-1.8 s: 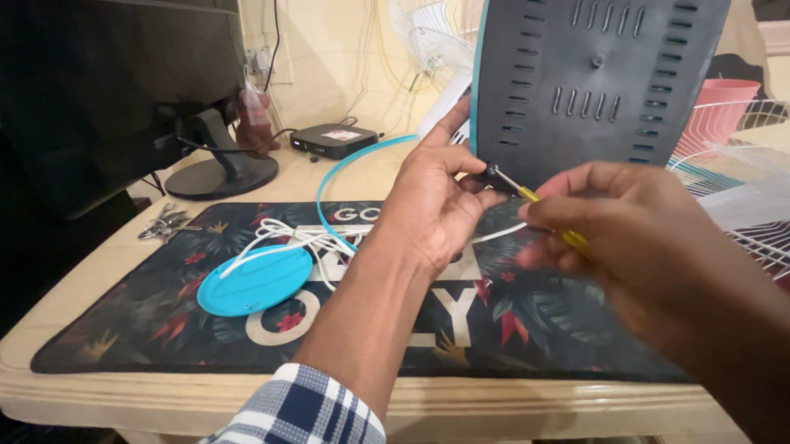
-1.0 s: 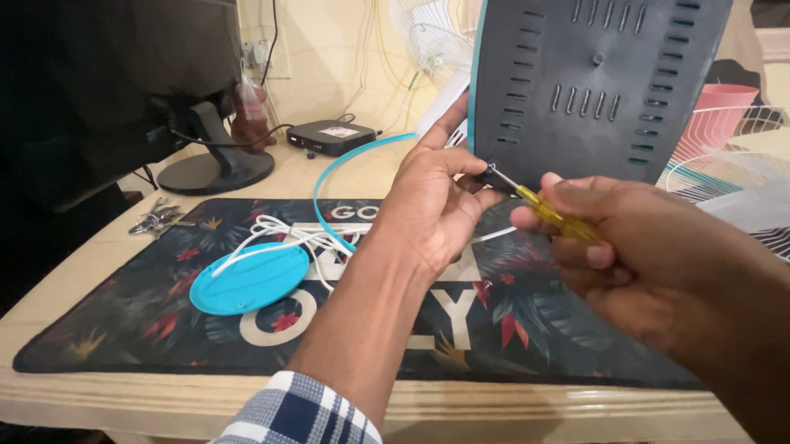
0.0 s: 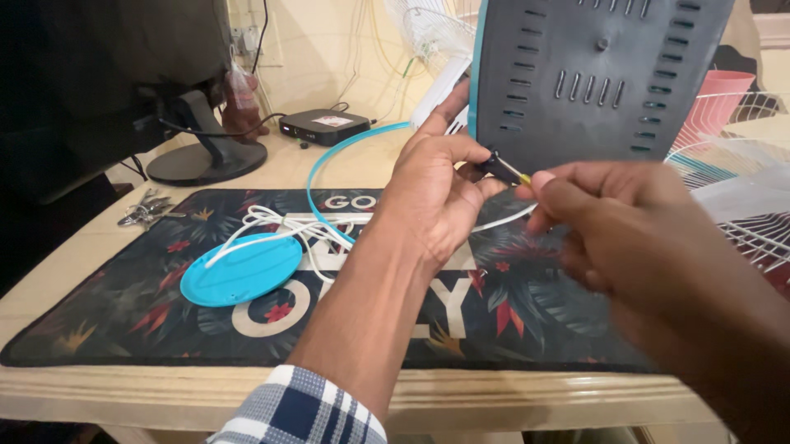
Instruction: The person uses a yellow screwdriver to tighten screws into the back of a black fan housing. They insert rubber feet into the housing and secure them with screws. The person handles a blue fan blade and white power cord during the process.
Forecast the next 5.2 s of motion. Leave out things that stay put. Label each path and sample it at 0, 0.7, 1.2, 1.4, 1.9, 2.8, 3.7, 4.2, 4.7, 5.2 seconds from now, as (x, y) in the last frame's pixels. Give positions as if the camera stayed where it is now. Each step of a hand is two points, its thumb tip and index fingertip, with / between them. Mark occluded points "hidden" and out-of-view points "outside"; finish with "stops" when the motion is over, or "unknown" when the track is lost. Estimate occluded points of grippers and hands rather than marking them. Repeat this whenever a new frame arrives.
yellow screwdriver: (538, 189) (560, 190) (540, 189) (535, 187) (552, 189) (543, 196) (566, 195) (569, 195) (560, 197) (518, 188)
left hand: (483, 153)/(478, 84) (487, 152)/(480, 82) (488, 154)/(482, 83) (490, 155)/(481, 84) (489, 152)/(476, 84) (483, 157)/(472, 90) (489, 129)/(478, 89) (488, 126)/(476, 90) (488, 100)/(503, 94) (475, 107)/(489, 100)
right hand: (538, 185)/(531, 220) (549, 205)/(561, 189) (538, 198)/(552, 194) (540, 198)/(542, 202) (547, 203)/(555, 175) (554, 184)/(542, 200) (560, 213)/(559, 174) (562, 215)/(554, 175) (550, 209)/(547, 179) (523, 194)/(513, 196)

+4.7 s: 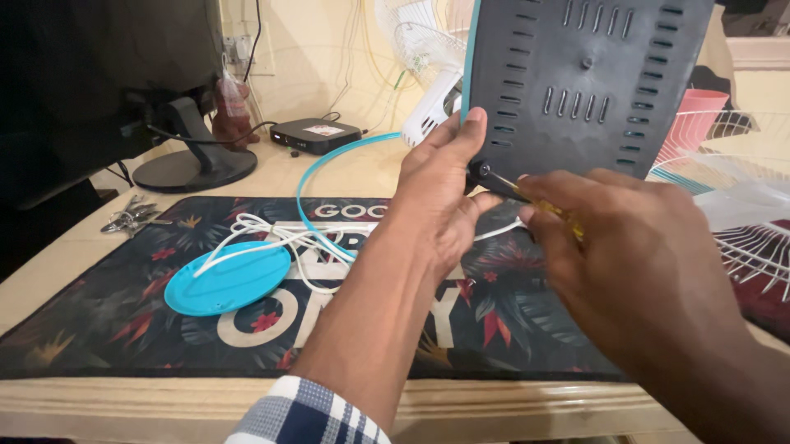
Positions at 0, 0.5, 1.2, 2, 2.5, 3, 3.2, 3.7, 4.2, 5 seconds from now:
yellow screwdriver: (543, 205) (504, 195) (512, 192) (506, 192) (512, 210) (534, 193) (540, 187) (556, 175) (538, 164) (535, 162)
table fan with black base housing: (579, 90) (566, 92) (566, 83) (571, 87) (568, 86) (569, 85) (569, 73) (573, 70) stops
left hand: (475, 111)/(490, 105) (463, 117)/(476, 110) (460, 112)/(466, 110) (465, 116)/(478, 111) (460, 115)/(470, 114) (470, 128)/(461, 112) (467, 127)/(461, 97) (462, 142)/(464, 95) stops
right hand: (534, 216)/(531, 187) (508, 201)/(499, 204) (522, 205)/(519, 197) (513, 202)/(508, 205) (517, 194)/(510, 227) (548, 215)/(536, 206) (552, 207)/(549, 185) (560, 194)/(544, 144) (568, 183)/(544, 147) (564, 188)/(543, 150)

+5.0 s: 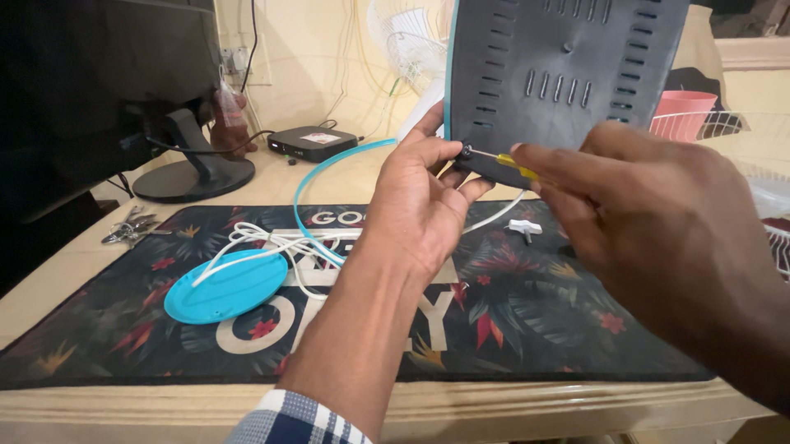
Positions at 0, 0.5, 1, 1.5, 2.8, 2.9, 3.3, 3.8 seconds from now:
yellow screwdriver: (521, 166) (502, 162) (524, 169) (504, 168) (571, 177) (646, 144) (654, 181) (623, 103)
table fan with black base housing: (562, 76) (561, 80) (564, 76) (565, 81) (550, 100) (543, 117) (462, 144) (448, 155)
left hand: (456, 146)/(455, 100) (456, 149)/(456, 101) (455, 146)/(454, 99) (460, 151)/(462, 100) (460, 136)/(436, 137) (456, 142)/(434, 148) (364, 160)/(382, 157) (282, 139)/(304, 129)
right hand: (550, 192)/(529, 154) (529, 183)/(518, 160) (523, 181)/(511, 178) (521, 183)/(527, 188) (587, 189)/(576, 211) (642, 165)/(635, 185) (634, 163)/(630, 177) (594, 126)/(605, 114)

